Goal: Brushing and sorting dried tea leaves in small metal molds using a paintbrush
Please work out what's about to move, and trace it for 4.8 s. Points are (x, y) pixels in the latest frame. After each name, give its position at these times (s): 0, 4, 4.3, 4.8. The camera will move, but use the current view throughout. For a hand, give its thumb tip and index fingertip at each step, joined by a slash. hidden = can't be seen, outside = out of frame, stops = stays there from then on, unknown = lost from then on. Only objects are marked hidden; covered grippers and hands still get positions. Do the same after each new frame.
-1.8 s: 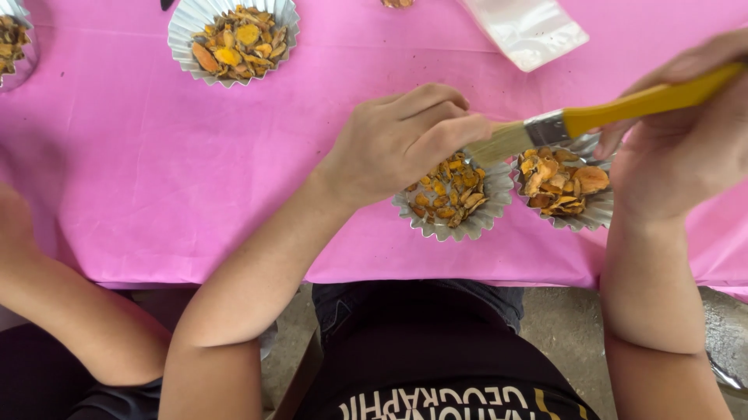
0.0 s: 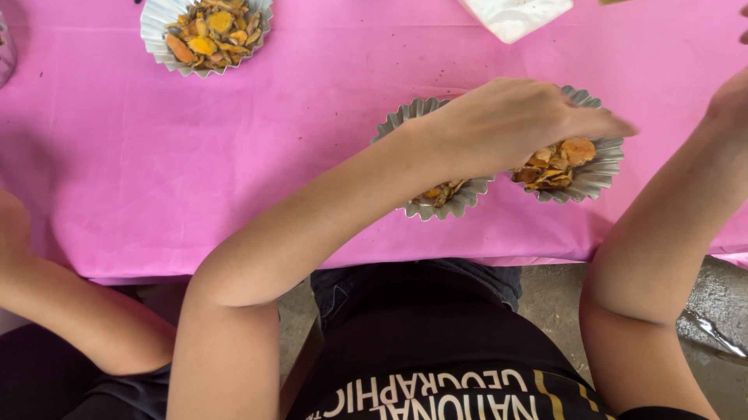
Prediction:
yellow-handled paintbrush: hidden hidden (683, 7) (549, 100)
left hand: (519, 122)/(630, 127) (423, 179)/(427, 173) (431, 164)/(436, 165) (434, 111)/(446, 111)

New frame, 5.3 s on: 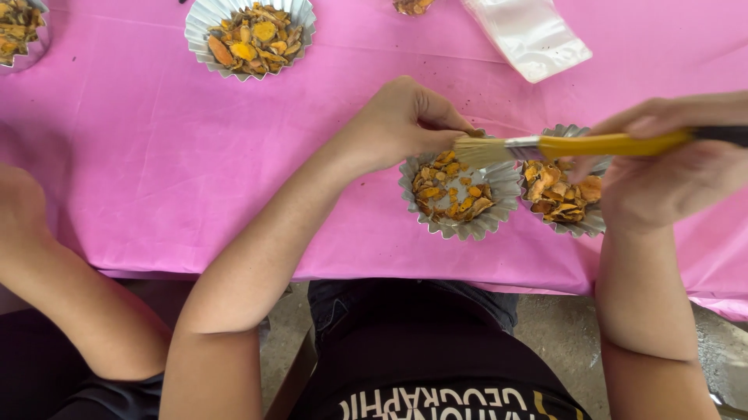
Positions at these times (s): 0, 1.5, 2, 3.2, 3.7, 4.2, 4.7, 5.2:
yellow-handled paintbrush: (590, 146) (619, 169) (627, 147) (639, 143) (644, 158) (625, 141) (662, 134) (680, 85)
brownish dried slice: (475, 133) (482, 96) (489, 108) (482, 88) (476, 77) (475, 75) (490, 105) (507, 139)
left hand: (464, 142)/(475, 144) (472, 110)/(490, 98) (483, 120)/(499, 112) (478, 103)/(488, 91) (472, 98)/(484, 83) (475, 100)/(488, 84) (501, 112)/(499, 108) (512, 138)/(501, 127)
right hand: (693, 141)/(639, 119) (737, 217)/(690, 167) (745, 221)/(700, 158) outside/(700, 159) outside/(711, 157) outside/(690, 139) outside/(741, 119) outside

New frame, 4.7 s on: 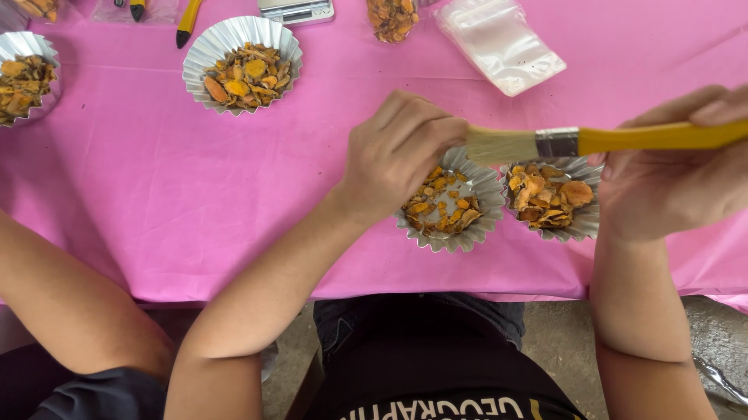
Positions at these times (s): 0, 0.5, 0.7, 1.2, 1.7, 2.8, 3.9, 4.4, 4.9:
yellow-handled paintbrush: (619, 140) (627, 95) (600, 98) (628, 103) (607, 95) (617, 104) (602, 158) stops
brownish dried slice: (457, 124) (473, 155) (477, 163) (494, 185) (491, 186) (473, 168) (454, 109) stops
left hand: (465, 131)/(462, 128) (479, 154)/(465, 144) (490, 157)/(456, 160) (500, 187)/(499, 192) (503, 191)/(477, 189) (486, 164)/(446, 168) (448, 115)/(457, 104) (447, 112)/(453, 105) (444, 114)/(449, 111)
right hand: outside/(689, 122) outside/(684, 55) (723, 34)/(644, 60) (741, 35)/(656, 62) (722, 37)/(644, 60) (727, 34)/(651, 65) (727, 195)/(663, 149) (701, 219)/(660, 163) (663, 234)/(634, 178)

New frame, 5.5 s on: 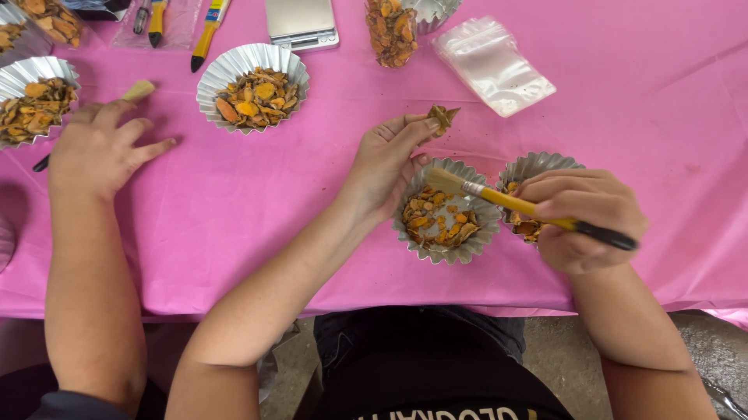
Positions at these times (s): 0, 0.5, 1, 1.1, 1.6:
yellow-handled paintbrush: (524, 207) (604, 162) (582, 167) (614, 164) (590, 160)
brownish dried slice: (442, 118) (452, 121) (453, 122) (456, 126) (459, 134)
left hand: (434, 124)/(439, 122) (447, 127)/(453, 124) (446, 130)/(452, 126) (450, 134)/(456, 128) (453, 138)/(461, 133)
right hand: (582, 254)/(551, 208) (718, 204)/(672, 174) (698, 189)/(644, 156) (738, 205)/(718, 185) (695, 192)/(652, 151)

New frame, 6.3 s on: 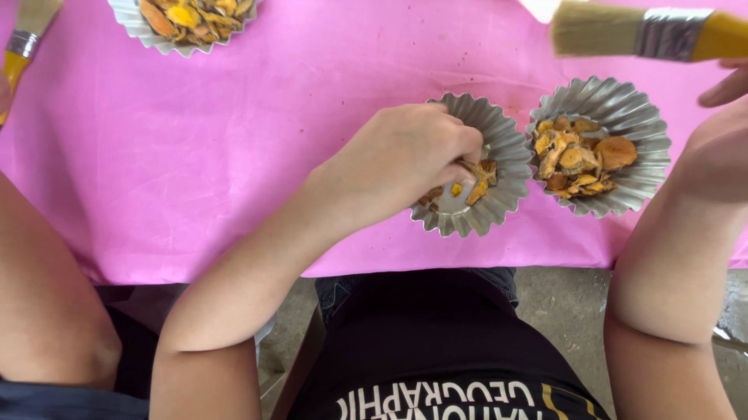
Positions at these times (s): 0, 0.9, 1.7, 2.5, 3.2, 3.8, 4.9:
yellow-handled paintbrush: hidden (697, 73) (679, 69) (664, 68) (674, 58) outside outside
thin dried slice: hidden (488, 89) (483, 119) hidden hidden (496, 131) (512, 81)
left hand: (468, 174)/(466, 174) (484, 112)/(495, 67) (486, 118)/(509, 11) (487, 196)/(488, 223) (497, 194)/(482, 227) (504, 117)/(515, 26) (502, 121)/(525, 52)

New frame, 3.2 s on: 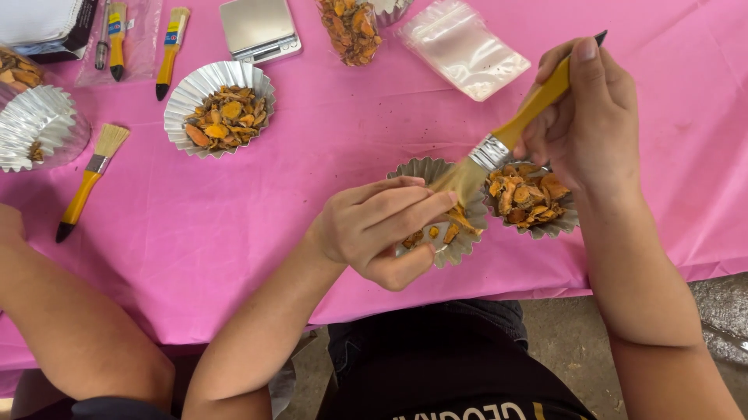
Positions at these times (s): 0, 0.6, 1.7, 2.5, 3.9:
yellow-handled paintbrush: (522, 119) (565, 112) (552, 123) (557, 99) (541, 143)
thin dried slice: hidden (426, 180) (428, 146) (425, 174) (430, 164)
left hand: (419, 221)/(412, 245) (424, 170)/(426, 112) (424, 173)/(436, 126) (423, 174)/(433, 118) (436, 163)/(407, 103)
right hand: (591, 41)/(543, 76) (705, 68)/(637, 71) (698, 87)/(634, 88) (695, 76)/(628, 76) (648, 167)/(611, 128)

